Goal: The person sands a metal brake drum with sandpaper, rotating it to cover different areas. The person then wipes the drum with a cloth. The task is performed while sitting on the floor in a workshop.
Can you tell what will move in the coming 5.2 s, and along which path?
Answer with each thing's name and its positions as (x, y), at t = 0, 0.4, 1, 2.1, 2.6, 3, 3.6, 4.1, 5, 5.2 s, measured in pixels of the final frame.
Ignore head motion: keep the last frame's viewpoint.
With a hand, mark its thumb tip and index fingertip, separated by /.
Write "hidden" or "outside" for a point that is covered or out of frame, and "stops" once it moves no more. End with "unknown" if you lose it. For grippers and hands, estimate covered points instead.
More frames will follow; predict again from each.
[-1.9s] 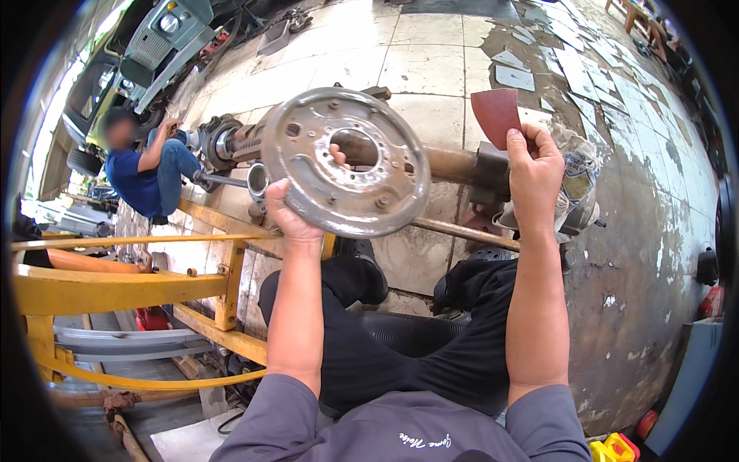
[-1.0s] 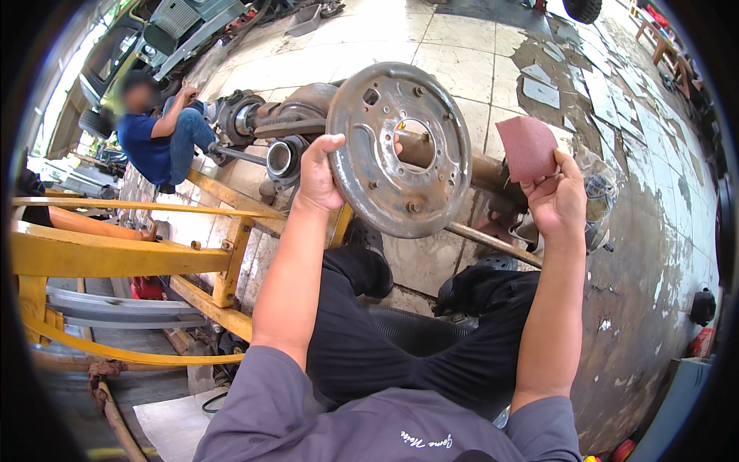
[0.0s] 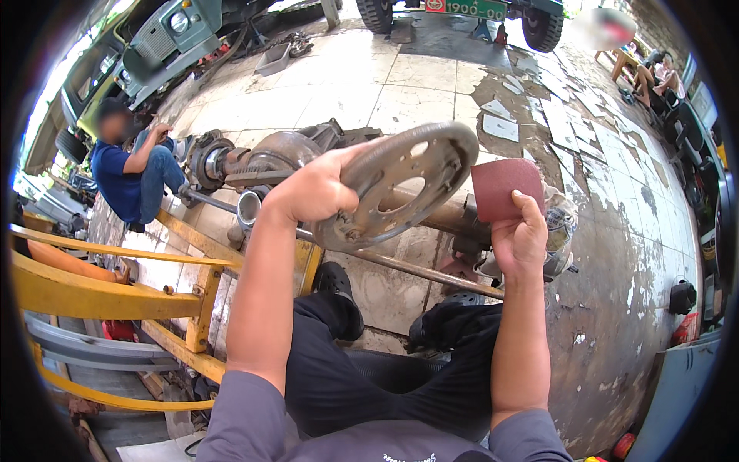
round metal brake drum plate: (396, 187) (405, 194) (405, 202) (348, 190) (350, 177) (355, 175) (349, 178) stops
red sandpaper with white backing: (507, 189) (505, 187) (519, 188) (356, 126) (374, 117) (385, 99) (342, 116) (344, 120) (367, 93) (357, 100)
left hand: (352, 205)/(386, 153) (362, 204)/(401, 155) (357, 205)/(390, 157) (343, 190)/(346, 151) (347, 189)/(354, 149) (346, 193)/(352, 154) (345, 194)/(353, 155) (345, 192)/(353, 153) (332, 191)/(335, 159) (327, 192)/(329, 158)
right hand: (519, 192)/(517, 176) (518, 189)/(512, 169) (526, 188)/(524, 176) (385, 136)/(341, 99) (408, 121)/(363, 90) (423, 128)/(369, 92) (401, 130)/(340, 112) (402, 131)/(335, 115) (400, 126)/(368, 84) (394, 124)/(355, 87)

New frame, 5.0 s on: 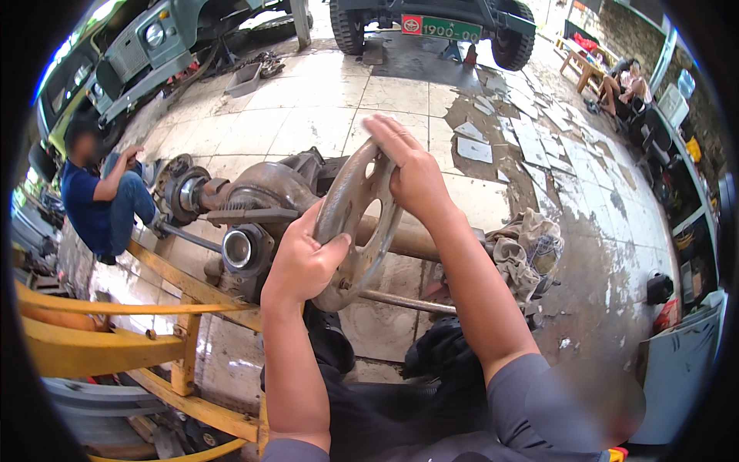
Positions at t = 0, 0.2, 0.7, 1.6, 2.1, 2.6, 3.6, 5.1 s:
red sandpaper with white backing: (375, 129) (366, 137) (388, 137) (373, 134) (383, 126) (379, 136) (356, 135) (362, 131)
left hand: (347, 237)/(345, 201) (342, 239)/(340, 201) (331, 236)/(326, 202) (338, 238)/(333, 203) (336, 237)/(330, 201) (328, 231)/(326, 198) (329, 234)/(325, 199) (333, 235)/(329, 200)
right hand: (407, 164)/(378, 119) (402, 162)/(366, 122) (401, 166)/(379, 125) (405, 159)/(374, 115) (390, 166)/(372, 117) (380, 164)/(373, 114) (372, 172)/(352, 125) (373, 167)/(348, 125)

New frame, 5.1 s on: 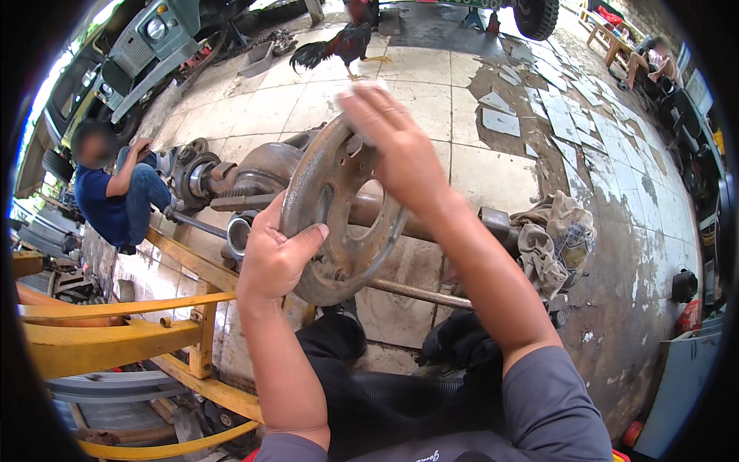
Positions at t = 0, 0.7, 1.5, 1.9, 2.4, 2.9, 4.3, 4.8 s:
red sandpaper with white backing: (356, 106) (330, 122) (377, 109) (384, 112) (403, 118) (363, 113) (351, 129) (327, 141)
left hand: (323, 228)/(321, 187) (321, 226)/(320, 186) (313, 224)/(309, 186) (307, 225)/(301, 187) (310, 225)/(303, 186) (314, 226)/(312, 189) (319, 225)/(317, 187) (320, 226)/(318, 186)
right hand: (373, 146)/(336, 100) (372, 144)/(333, 101) (378, 140)/(359, 90) (405, 144)/(385, 99) (400, 147)/(397, 99) (385, 148)/(372, 91) (366, 157)/(349, 103) (355, 165)/(329, 118)

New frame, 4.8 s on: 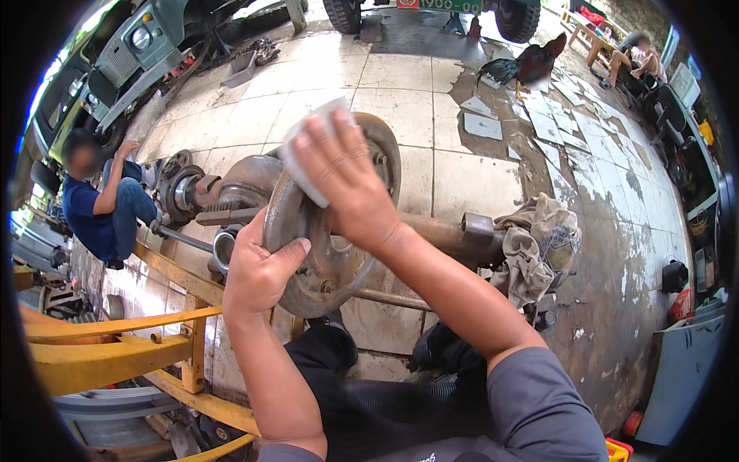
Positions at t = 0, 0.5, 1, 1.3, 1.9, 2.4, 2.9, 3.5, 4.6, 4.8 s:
round metal brake drum plate: (327, 222) (332, 213) (322, 224) (323, 225) (326, 226) (328, 217) (330, 218) (331, 218) (354, 219) (348, 227)
red sandpaper with white backing: (312, 152) (367, 119) (300, 154) (299, 154) (293, 155) (335, 124) (313, 138) (299, 146) (410, 122) (344, 153)
left hand: (307, 239)/(304, 198) (308, 240)/(306, 198) (306, 238)/(306, 200) (309, 241)/(308, 201) (302, 237)/(301, 201) (305, 235)/(304, 198) (307, 237)/(308, 198) (309, 242)/(310, 203) (333, 252)/(337, 204) (332, 259)/(340, 208)
right hand: (340, 176)/(314, 129) (360, 157)/(342, 105) (335, 178)/(294, 140) (336, 174)/(298, 132) (333, 177)/(282, 143) (346, 161)/(309, 116) (353, 162)/(307, 122) (346, 162)/(295, 129) (423, 158)/(399, 108) (390, 176)/(339, 136)

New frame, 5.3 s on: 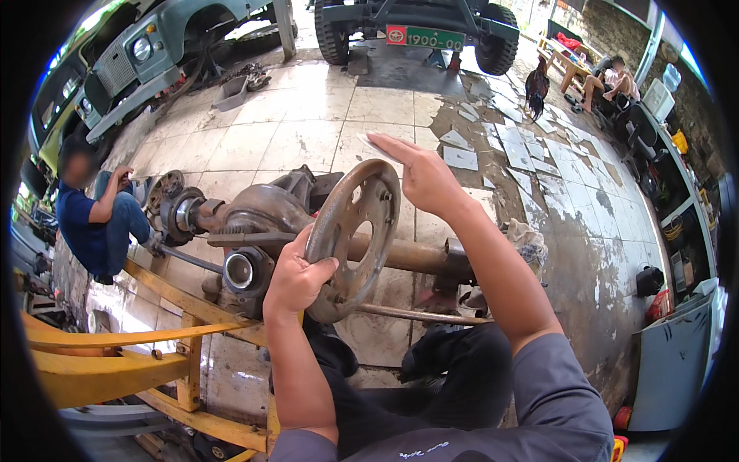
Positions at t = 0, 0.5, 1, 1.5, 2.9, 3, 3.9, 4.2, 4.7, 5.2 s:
red sandpaper with white backing: (380, 148) (383, 158) (365, 172) (370, 165) (375, 161) (368, 164) (391, 167) (399, 174) (386, 167) (387, 165)
left hand: (334, 261)/(337, 224) (340, 262)/(344, 224) (344, 263)/(346, 223) (340, 265)/(346, 226) (342, 264)/(346, 226) (340, 264)/(342, 224) (330, 269)/(330, 230) (324, 269)/(323, 233) (317, 268)/(317, 238) (325, 266)/(326, 234)
right hand: (409, 174)/(367, 142) (411, 176)/(363, 155) (408, 182)/(351, 162) (409, 179)/(355, 152) (410, 183)/(362, 155) (406, 183)/(361, 155) (410, 184)/(378, 155) (412, 193)/(388, 160) (402, 191)/(380, 158) (406, 192)/(380, 157)

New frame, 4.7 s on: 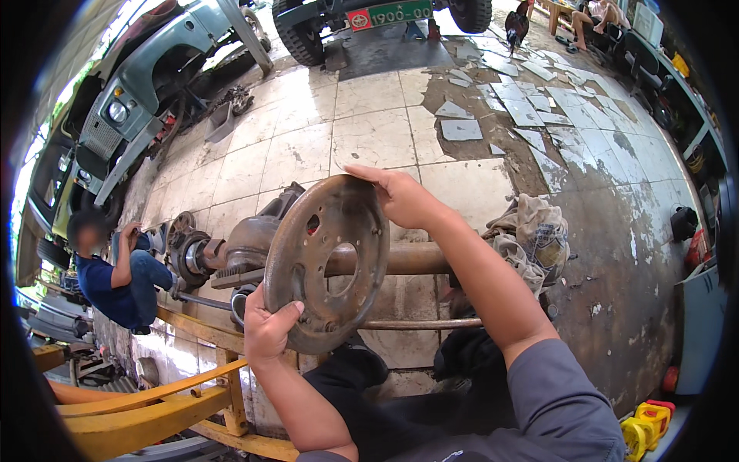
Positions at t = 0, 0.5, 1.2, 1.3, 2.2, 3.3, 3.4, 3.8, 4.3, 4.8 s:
round metal brake drum plate: (327, 263) (328, 262) (325, 276) (327, 266) (326, 276) (323, 280) (326, 287) (323, 278) stops
red sandpaper with white backing: (357, 174) (357, 172) (304, 208) (330, 181) (300, 214) (301, 212) (287, 247) (293, 226) (304, 219) (317, 184)
left hand: (298, 306)/(295, 274) (303, 304)/(300, 269) (308, 299)/(304, 259) (309, 298)/(306, 258) (314, 294)/(313, 252) stops
right hand: (382, 196)/(348, 167) (386, 196)/(347, 166) (356, 214)/(293, 198) (371, 197)/(313, 171) (349, 220)/(288, 209) (331, 230)/(290, 213) (328, 264)/(280, 254) (346, 228)/(279, 226) (348, 228)/(287, 219) (358, 197)/(303, 185)

